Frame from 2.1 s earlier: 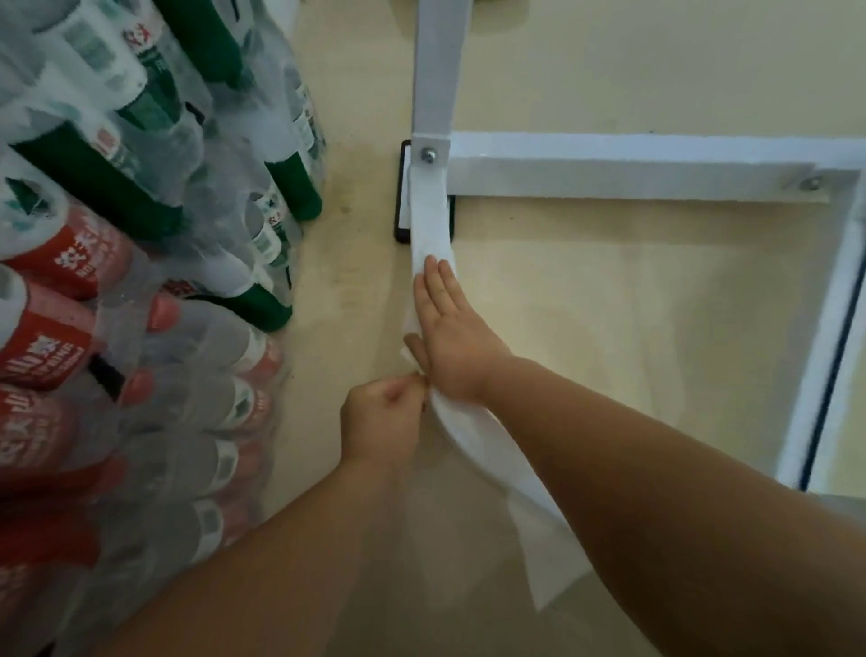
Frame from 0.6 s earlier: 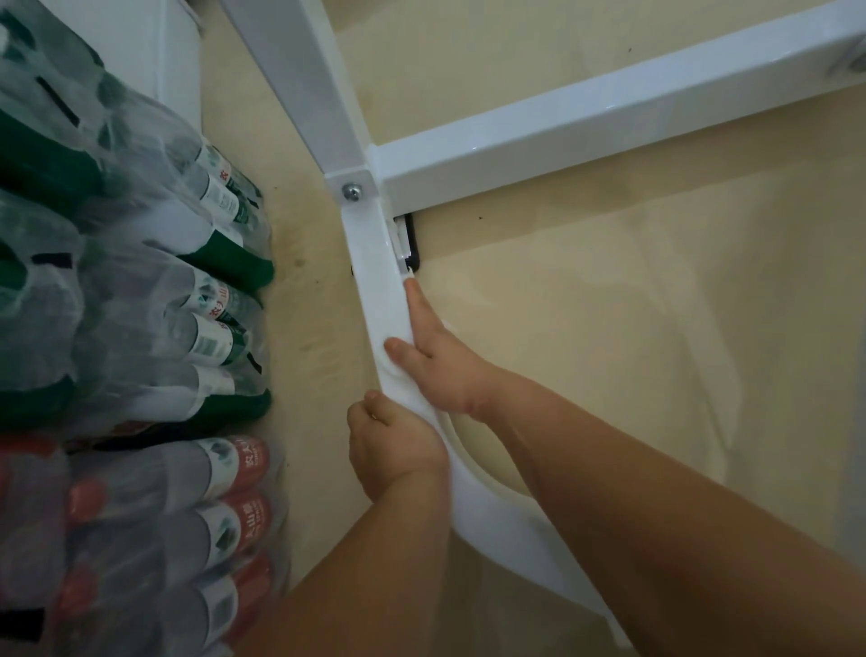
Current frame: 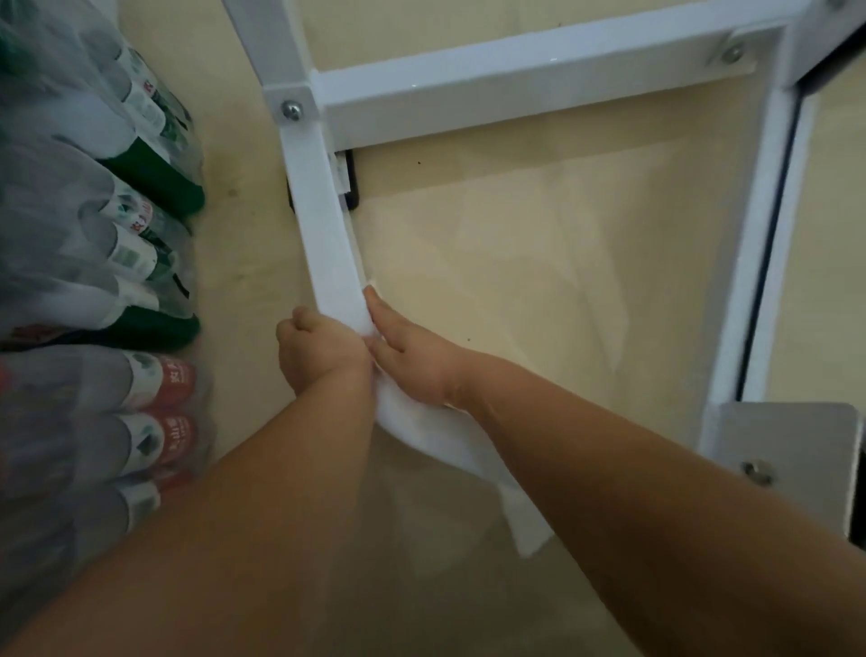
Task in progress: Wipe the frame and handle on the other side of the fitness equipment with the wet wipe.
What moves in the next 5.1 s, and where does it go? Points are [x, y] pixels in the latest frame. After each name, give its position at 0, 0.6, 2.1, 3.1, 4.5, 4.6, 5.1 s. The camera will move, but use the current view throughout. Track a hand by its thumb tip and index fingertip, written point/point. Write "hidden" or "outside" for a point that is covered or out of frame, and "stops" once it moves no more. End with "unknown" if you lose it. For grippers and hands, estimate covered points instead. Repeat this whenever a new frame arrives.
white wet wipe: [372, 286] [568, 427] [638, 263] [778, 102] [747, 215] [747, 188] [737, 239]
left hand: [293, 317]/[301, 321] [457, 368]/[439, 323] [531, 285]/[524, 237] [561, 326]/[622, 229] stops
right hand: [368, 340]/[379, 288] [541, 501]/[557, 422] [660, 254]/[631, 262] [704, 181]/[751, 133] [742, 300]/[717, 226] [740, 266]/[717, 199] [741, 329]/[718, 258]

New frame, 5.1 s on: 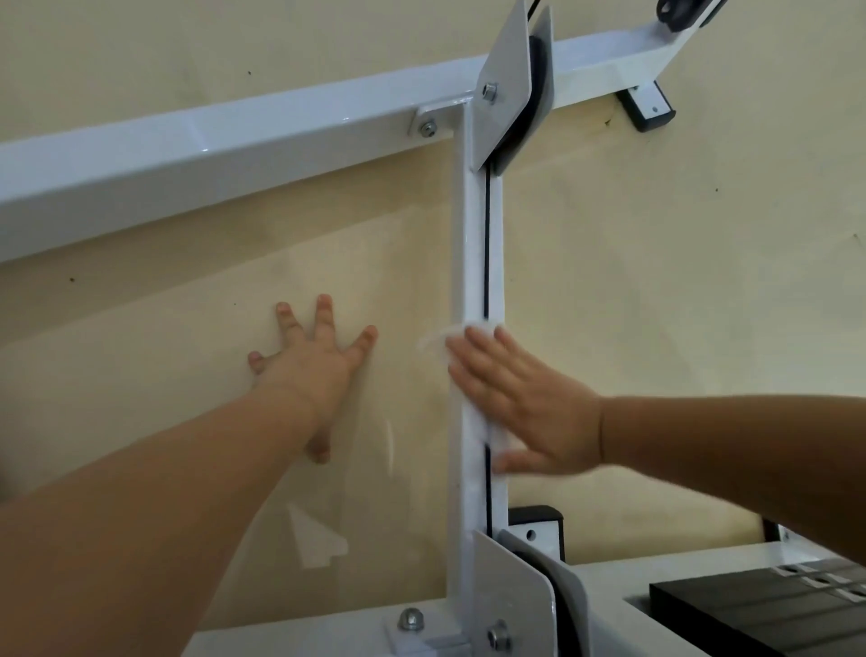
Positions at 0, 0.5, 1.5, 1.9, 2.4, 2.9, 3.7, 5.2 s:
white wet wipe: [463, 341] [468, 262] [493, 223] [490, 254] [481, 217] [424, 223] outside outside
left hand: [325, 456]/[371, 322] [323, 459]/[371, 323] [326, 454]/[374, 322] [328, 457]/[377, 325] [330, 453]/[375, 322] [333, 432]/[361, 301] outside outside
right hand: [479, 448]/[455, 357] [447, 353]/[444, 295] [440, 294]/[487, 237] [433, 345]/[480, 276] [432, 304]/[469, 240] [441, 278]/[426, 232] [9, 223]/[18, 209] outside

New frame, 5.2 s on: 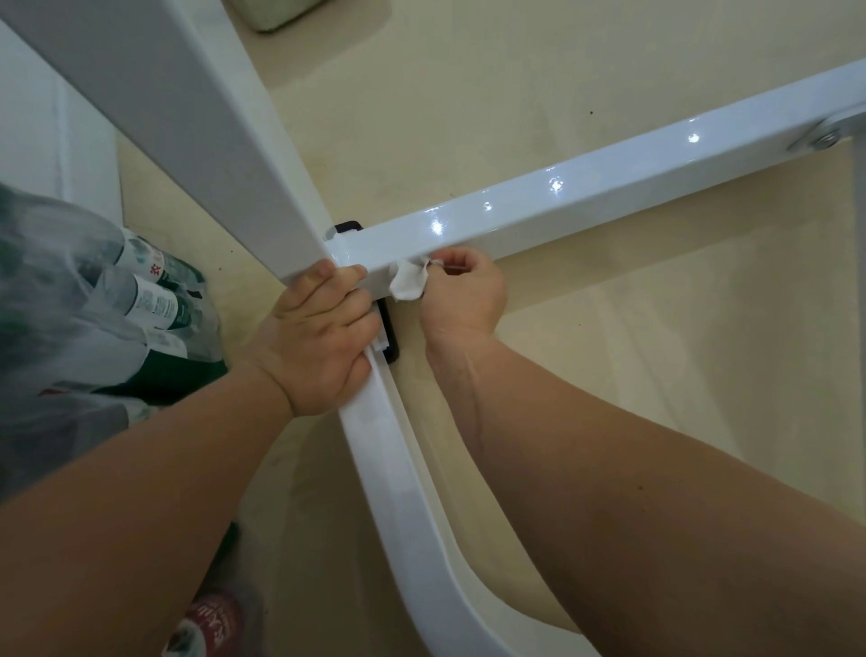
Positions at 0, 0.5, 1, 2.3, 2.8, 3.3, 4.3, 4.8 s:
white wet wipe: [409, 279] [390, 299] [381, 283] [534, 240] [591, 207] [636, 186] [714, 166] [740, 157]
left hand: [362, 333]/[359, 316] [361, 335]/[360, 319] [367, 332]/[368, 313] [362, 340]/[383, 316] [440, 285]/[460, 195] [457, 301]/[461, 196] [542, 300]/[573, 172] [587, 267]/[633, 133]
right hand: [432, 270]/[432, 261] [400, 284]/[409, 276] [375, 292]/[389, 277] [552, 232]/[551, 217] [554, 223]/[569, 211] [598, 198]/[626, 178] [664, 178]/[679, 171] [698, 147]/[719, 152]

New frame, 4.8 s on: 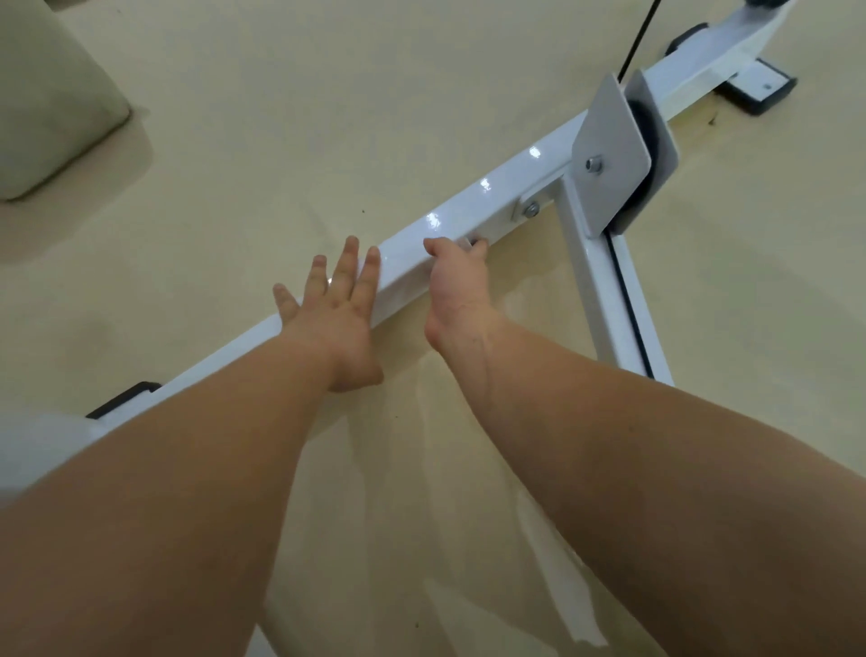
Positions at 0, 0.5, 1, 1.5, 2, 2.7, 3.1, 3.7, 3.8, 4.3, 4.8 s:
white wet wipe: [464, 244] [454, 251] [526, 201] [421, 283] [580, 118] [574, 157] [526, 250] [423, 445] [404, 518] outside outside
left hand: [375, 369]/[367, 247] [357, 357]/[372, 247] [351, 355]/[372, 250] [355, 350]/[371, 251] [361, 342]/[365, 249] [360, 348]/[368, 249] [360, 362]/[364, 251] [392, 459]/[424, 456] [386, 537]/[411, 534] outside outside
right hand: [424, 246]/[452, 240] [420, 263]/[446, 250] [440, 207]/[518, 189] [408, 297]/[406, 292] [552, 236]/[566, 138] [611, 214]/[582, 170] [642, 256]/[631, 273] [459, 525]/[400, 452] [456, 613]/[390, 546] outside outside

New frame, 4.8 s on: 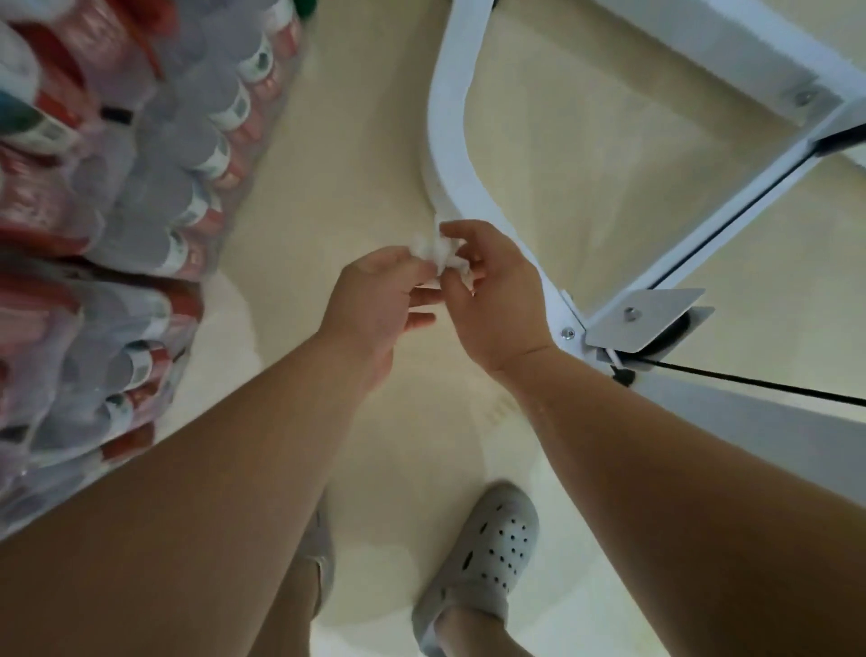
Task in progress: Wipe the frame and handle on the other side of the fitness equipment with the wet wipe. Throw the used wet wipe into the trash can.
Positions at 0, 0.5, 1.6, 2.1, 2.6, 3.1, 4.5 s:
white wet wipe: [441, 253] [384, 489] hidden hidden hidden hidden hidden
left hand: [433, 264]/[450, 262] [355, 435]/[356, 465] unknown
right hand: [450, 265]/[441, 227] [363, 503]/[390, 475] unknown

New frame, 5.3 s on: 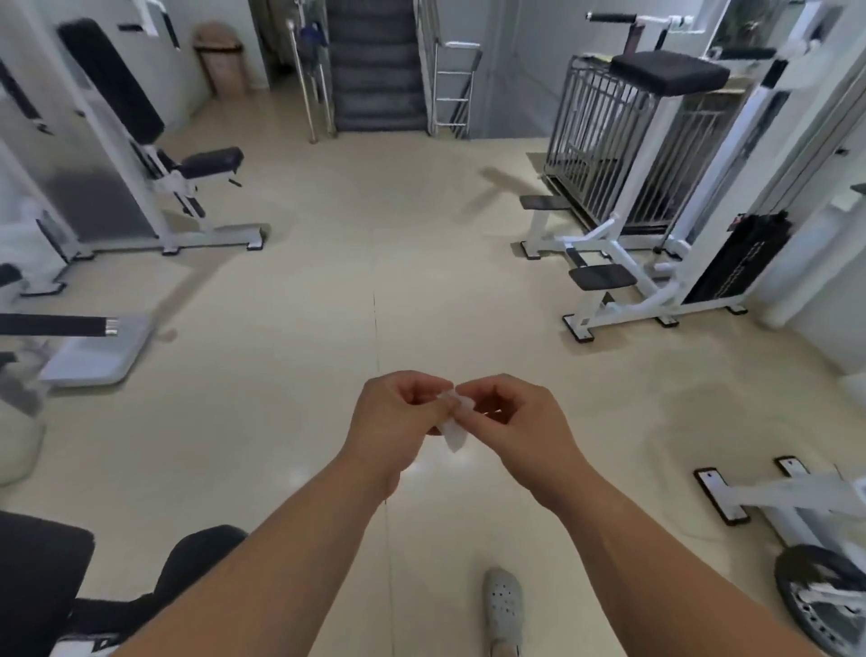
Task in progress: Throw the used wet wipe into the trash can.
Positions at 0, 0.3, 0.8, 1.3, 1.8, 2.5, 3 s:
white wet wipe: [453, 417] [430, 276] [311, 185] [203, 148] [57, 156] outside outside
left hand: [460, 402]/[453, 393] [415, 271]/[418, 267] [303, 180]/[303, 179] [197, 146]/[197, 141] [53, 161]/[48, 157] outside outside
right hand: [456, 404]/[458, 399] [425, 272]/[424, 259] [308, 181]/[309, 175] [203, 147]/[200, 144] [63, 156]/[48, 148] outside outside

